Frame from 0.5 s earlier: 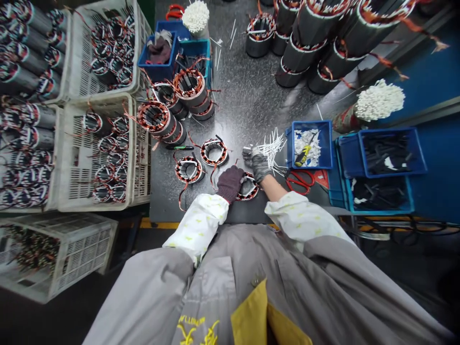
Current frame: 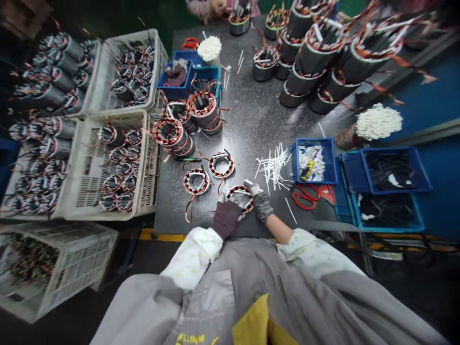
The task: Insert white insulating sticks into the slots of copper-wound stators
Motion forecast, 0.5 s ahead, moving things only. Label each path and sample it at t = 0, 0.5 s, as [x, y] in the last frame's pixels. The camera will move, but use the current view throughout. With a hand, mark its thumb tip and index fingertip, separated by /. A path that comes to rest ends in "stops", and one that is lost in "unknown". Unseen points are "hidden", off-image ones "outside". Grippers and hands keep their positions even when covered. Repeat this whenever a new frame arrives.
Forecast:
copper-wound stator with white sticks: [240, 199] [223, 191]
left hand: [239, 216]/[242, 209] [231, 203]/[232, 194]

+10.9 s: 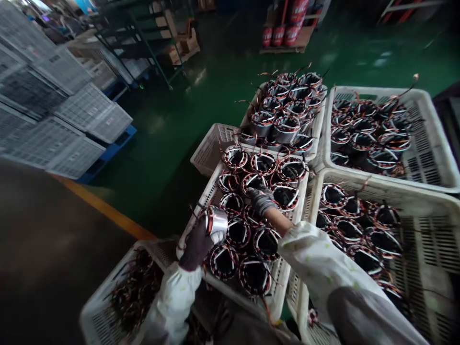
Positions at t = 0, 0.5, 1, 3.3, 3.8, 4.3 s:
copper-wound stator with white sticks: outside outside outside [274, 247] [272, 216] hidden
copper-wound stator with white sticks: [215, 222] [227, 176] hidden hidden hidden hidden
left hand: [221, 231]/[216, 214] [232, 189]/[231, 180] [294, 273]/[279, 277] [300, 265]/[286, 250] [302, 244]/[287, 234] outside

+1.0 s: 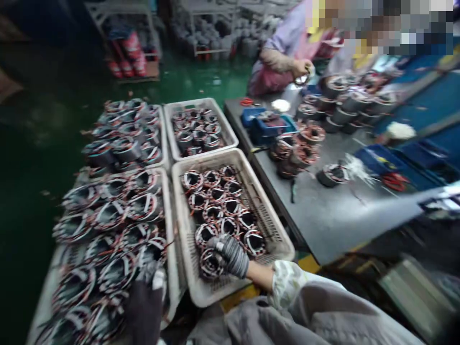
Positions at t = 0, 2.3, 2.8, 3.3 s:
copper-wound stator with white sticks: [333, 174] [151, 263] [143, 236] hidden
left hand: [160, 271]/[153, 286] [166, 259]/[158, 256] [167, 240]/[157, 241] [337, 259]/[330, 248]

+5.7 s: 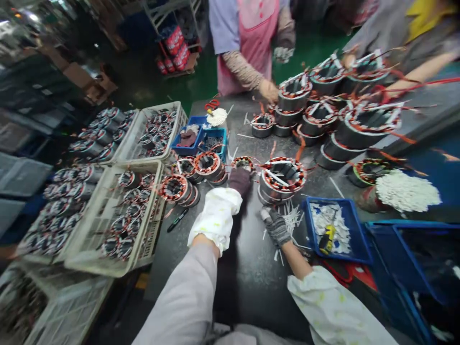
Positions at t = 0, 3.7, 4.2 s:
green and black marker pen: [178, 219] [194, 270] [188, 272]
small copper-wound stator: [243, 168] [185, 270] [185, 270]
left hand: [247, 179]/[247, 175] outside [133, 326]/[148, 306]

